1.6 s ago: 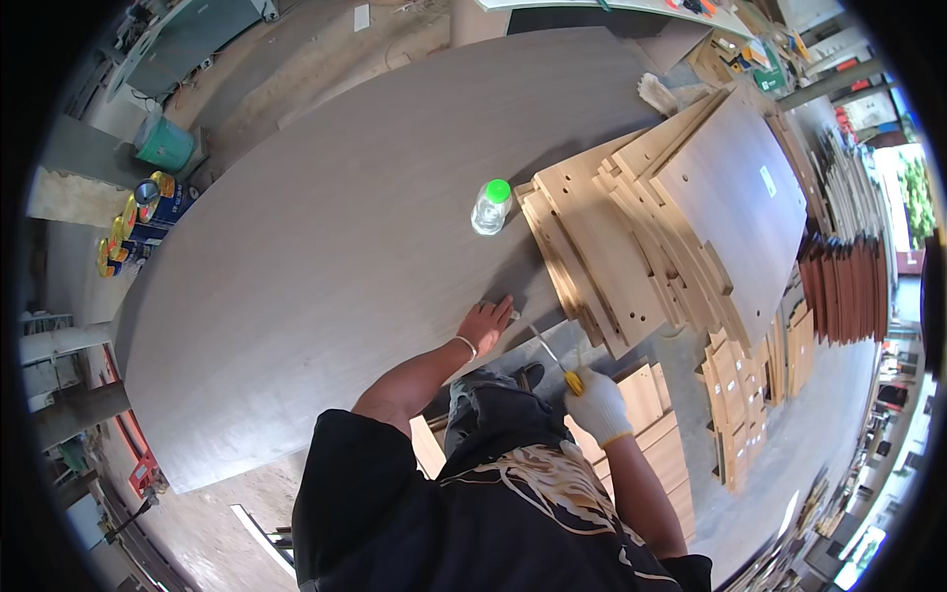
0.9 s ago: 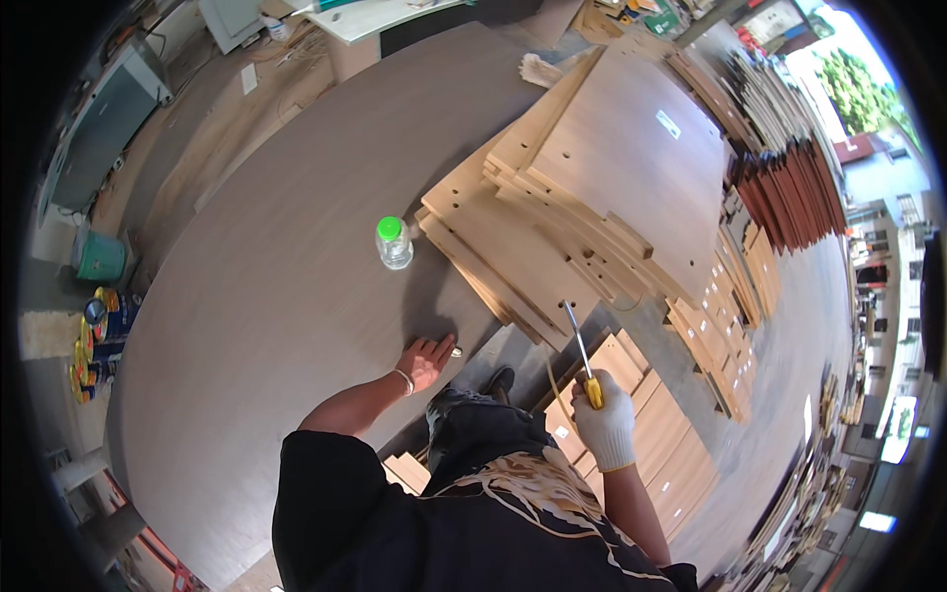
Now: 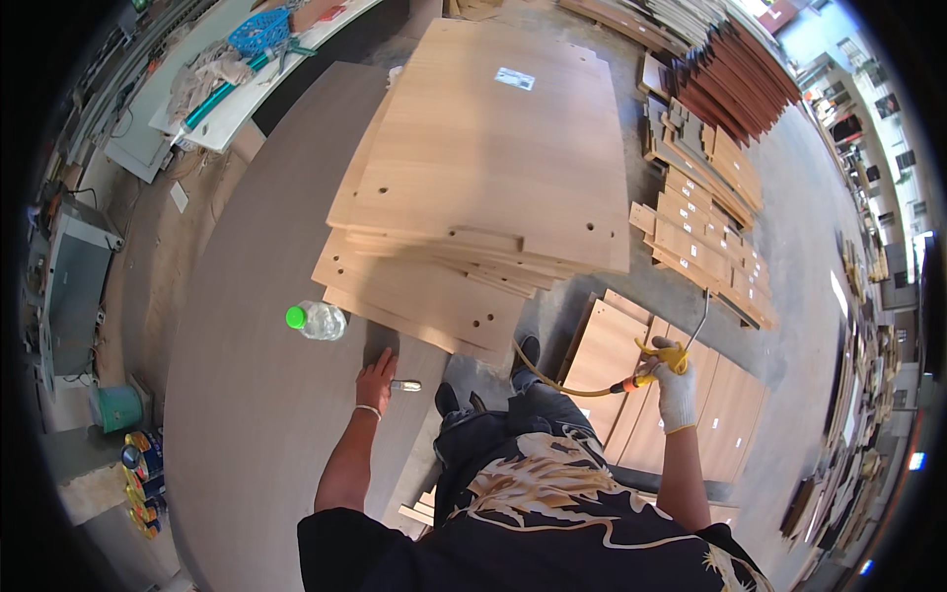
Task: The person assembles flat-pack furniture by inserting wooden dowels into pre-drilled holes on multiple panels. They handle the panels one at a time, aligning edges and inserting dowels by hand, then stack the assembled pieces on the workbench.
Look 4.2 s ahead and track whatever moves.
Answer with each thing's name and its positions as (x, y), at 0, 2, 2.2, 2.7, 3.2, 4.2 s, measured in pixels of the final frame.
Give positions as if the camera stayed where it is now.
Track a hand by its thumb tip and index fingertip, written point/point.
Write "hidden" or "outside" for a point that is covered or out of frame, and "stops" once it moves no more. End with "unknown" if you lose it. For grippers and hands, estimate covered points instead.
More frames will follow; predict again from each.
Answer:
yellow air blow gun with hose: (664, 360) (604, 168) (636, 130) hidden hidden hidden
small dark metal blade: hidden (530, 130) (545, 99) (599, 79) (553, 79) (498, 83)
left hand: (386, 380)/(393, 357) (546, 124)/(515, 130) (568, 105)/(559, 113) (603, 85)/(593, 75) (570, 165)/(553, 162) (574, 167)/(555, 162)
right hand: (656, 368)/(656, 340) (609, 180)/(609, 180) (584, 143)/(582, 143) (600, 75)/(587, 73) (491, 84)/(490, 89) (493, 68)/(480, 69)

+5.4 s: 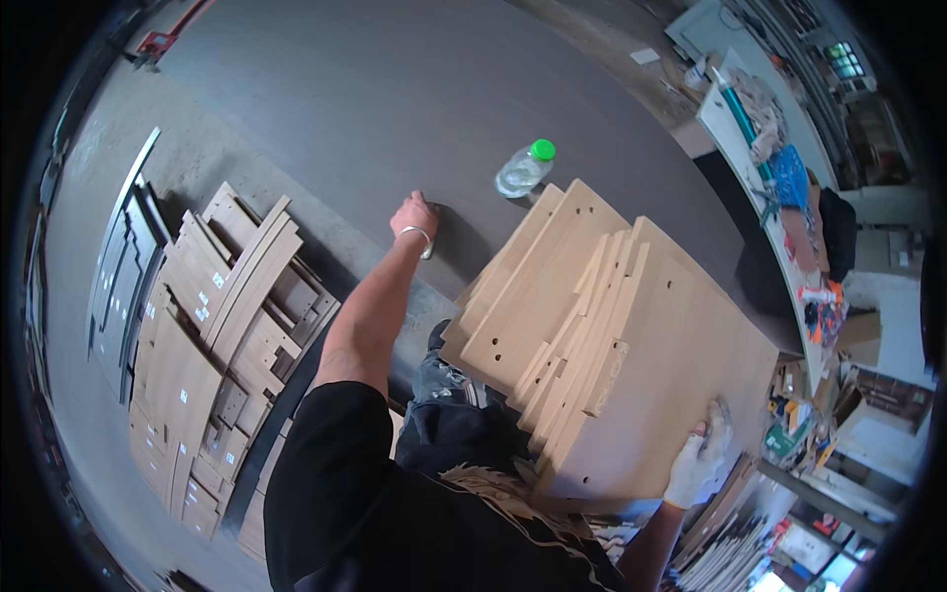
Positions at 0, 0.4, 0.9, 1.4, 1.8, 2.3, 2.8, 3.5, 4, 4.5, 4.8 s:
small scraper with white wrapping: hidden (432, 212) (549, 372) (602, 469) (613, 472) (621, 471) (569, 466) (552, 458) (543, 461) (574, 448) (571, 454)
left hand: (432, 205)/(421, 202) (441, 211)/(429, 210) (546, 384)/(553, 364) (591, 480)/(588, 468) (547, 483)/(536, 467) (537, 470)/(528, 473) (517, 481)/(508, 487) (581, 459)/(549, 434) (579, 462)/(552, 440) stops
right hand: (703, 422)/(714, 404) (703, 421)/(712, 406) (652, 442)/(654, 425) (601, 485)/(600, 455) (621, 475)/(602, 460) (620, 478)/(616, 457) (577, 460)/(558, 464) (578, 453)/(544, 461) (563, 454)/(538, 456) (574, 456)/(554, 433) (579, 459)/(558, 446)

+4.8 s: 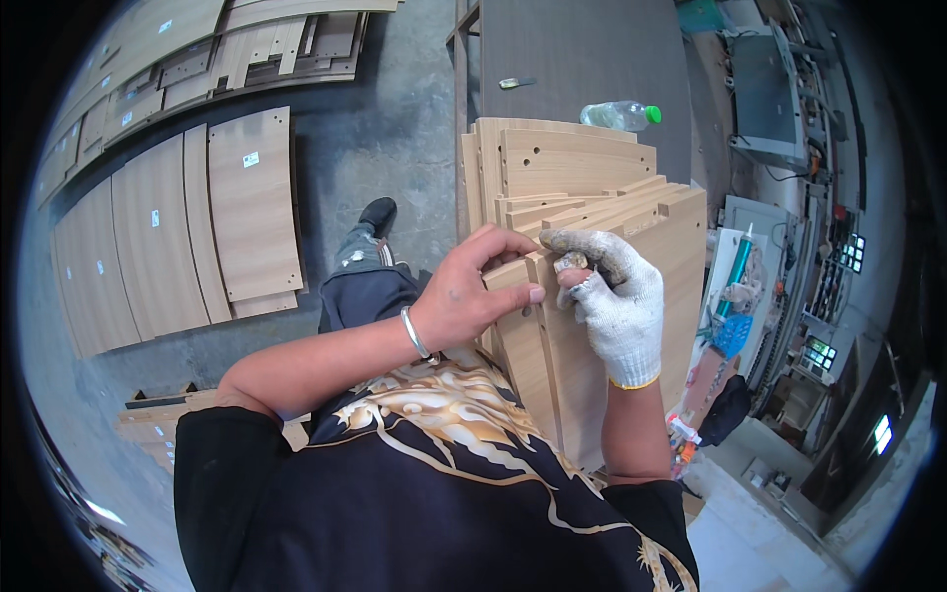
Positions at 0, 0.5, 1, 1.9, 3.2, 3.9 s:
small scraper with white wrapping: (567, 262) hidden hidden (551, 255) (533, 261) (538, 264)
right hand: (572, 273)/(560, 244) (560, 280)/(537, 247) (588, 257)/(583, 244) (555, 268)/(552, 257) stops

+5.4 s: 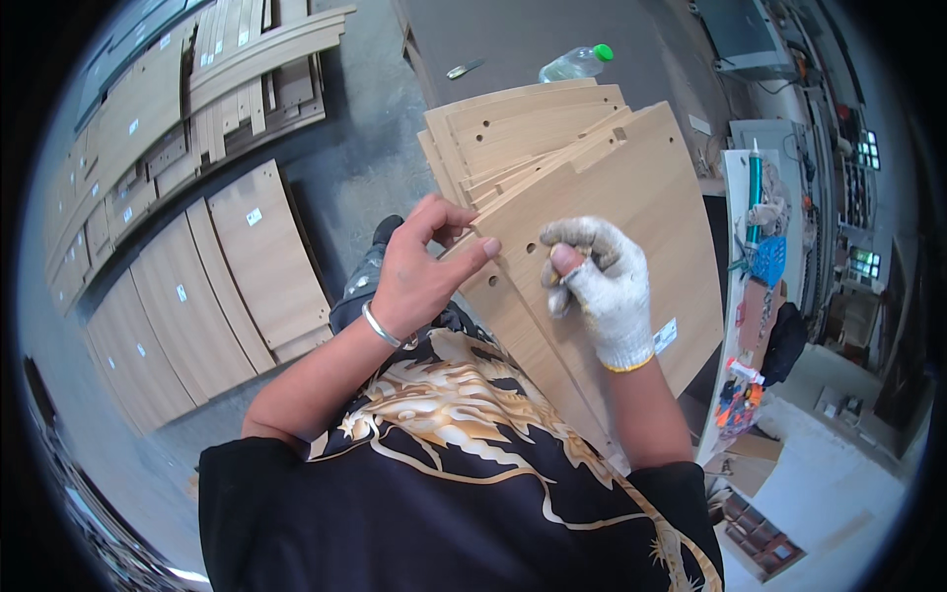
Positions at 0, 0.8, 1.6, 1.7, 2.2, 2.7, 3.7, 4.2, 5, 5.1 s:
drilled wooden panel with white label: (621, 259) (582, 253) (560, 220) (566, 223) (564, 214) (568, 226) (628, 316) stops
drilled wooden panel with notched edge: (525, 340) (448, 307) (411, 254) (418, 253) (416, 248) (421, 275) (532, 372) stops
left hand: (493, 245)/(475, 230) (370, 119)/(382, 128) (391, 83)/(393, 88) (406, 77)/(408, 86) (420, 50)/(416, 65) (433, 81)/(412, 103) (609, 381)/(624, 378) (582, 432)/(599, 428) (586, 434)/(601, 422) (590, 434)/(601, 424)
right hand: (554, 248)/(545, 236) (594, 410)/(603, 403) (571, 422)/(587, 417) (578, 420)/(593, 416) (598, 407)/(598, 394) (618, 423)/(618, 413) (636, 415)/(630, 409) (639, 407)/(631, 401) (639, 406)/(640, 399) (638, 404)/(641, 398)

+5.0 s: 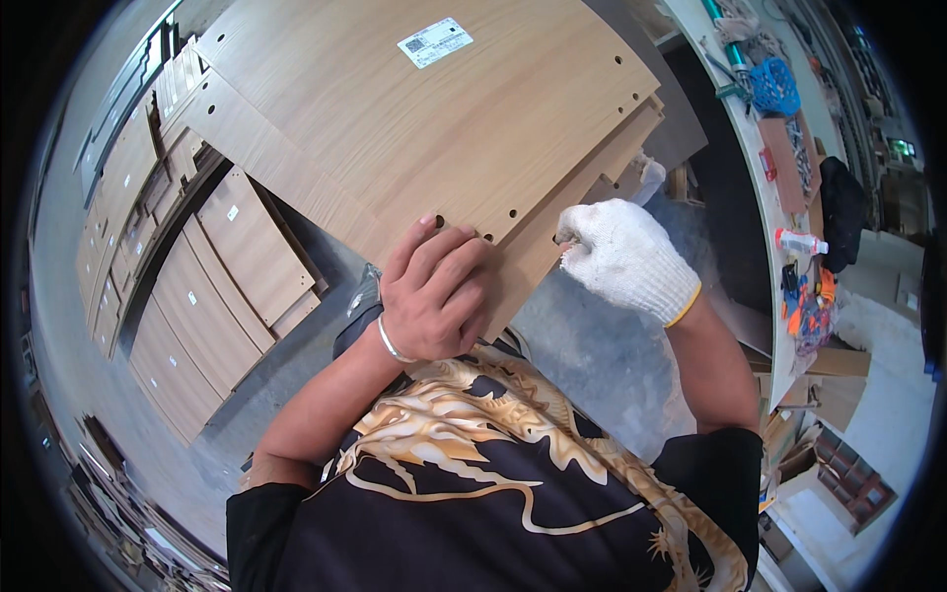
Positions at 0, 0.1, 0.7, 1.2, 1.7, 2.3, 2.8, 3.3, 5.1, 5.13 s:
small scraper with white wrapping: (561, 241) (559, 241) (562, 244) (581, 261) (579, 276) (582, 280) (569, 272) stops
left hand: (472, 301)/(482, 273) (478, 300)/(481, 275) (474, 300)/(481, 271) (474, 307)/(504, 276) (466, 331)/(489, 302) (457, 346)/(482, 316) (447, 335)/(479, 305) (454, 329)/(472, 306) (446, 351)/(480, 319) (445, 349)/(478, 317)
right hand: (567, 246)/(574, 238) (569, 246)/(576, 237) (572, 249)/(564, 251) (588, 268)/(578, 267) (583, 291)/(576, 283) (588, 292)/(582, 288) (578, 285)/(570, 281) stops

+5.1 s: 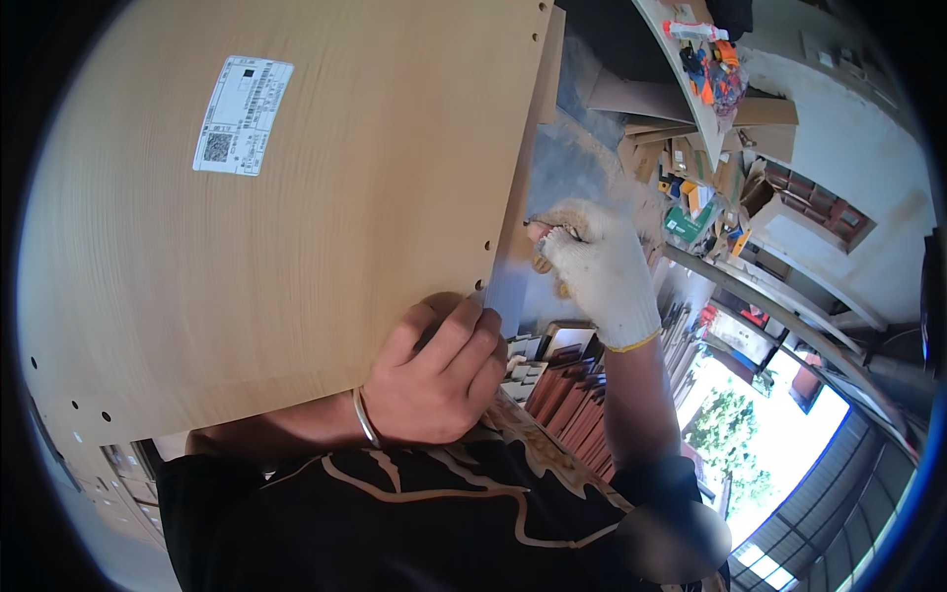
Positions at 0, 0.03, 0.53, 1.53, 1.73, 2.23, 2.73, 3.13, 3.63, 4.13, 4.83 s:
small scraper with white wrapping: (530, 222) (527, 224) (510, 223) (508, 234) (508, 237) (508, 240) (511, 242) (499, 251) (495, 247) (501, 212) (508, 192)
left hand: (479, 378)/(491, 340) (478, 377)/(488, 341) (459, 355)/(476, 330) (472, 262)/(486, 229) (453, 263)/(470, 226) (449, 251)/(464, 222) (461, 199)/(454, 192) (464, 269)/(477, 236) (470, 267)/(488, 236) (490, 347)/(507, 334) (275, 442)/(291, 424)
right hand: (541, 235)/(532, 232) (539, 236)/(531, 233) (525, 234)/(513, 228) (513, 235)/(502, 237) (517, 235)/(502, 238) (518, 236)/(505, 240) (520, 239)/(506, 241) (504, 247)/(496, 254) (501, 246)/(492, 250) (507, 214)/(496, 213) (516, 187)/(504, 195)

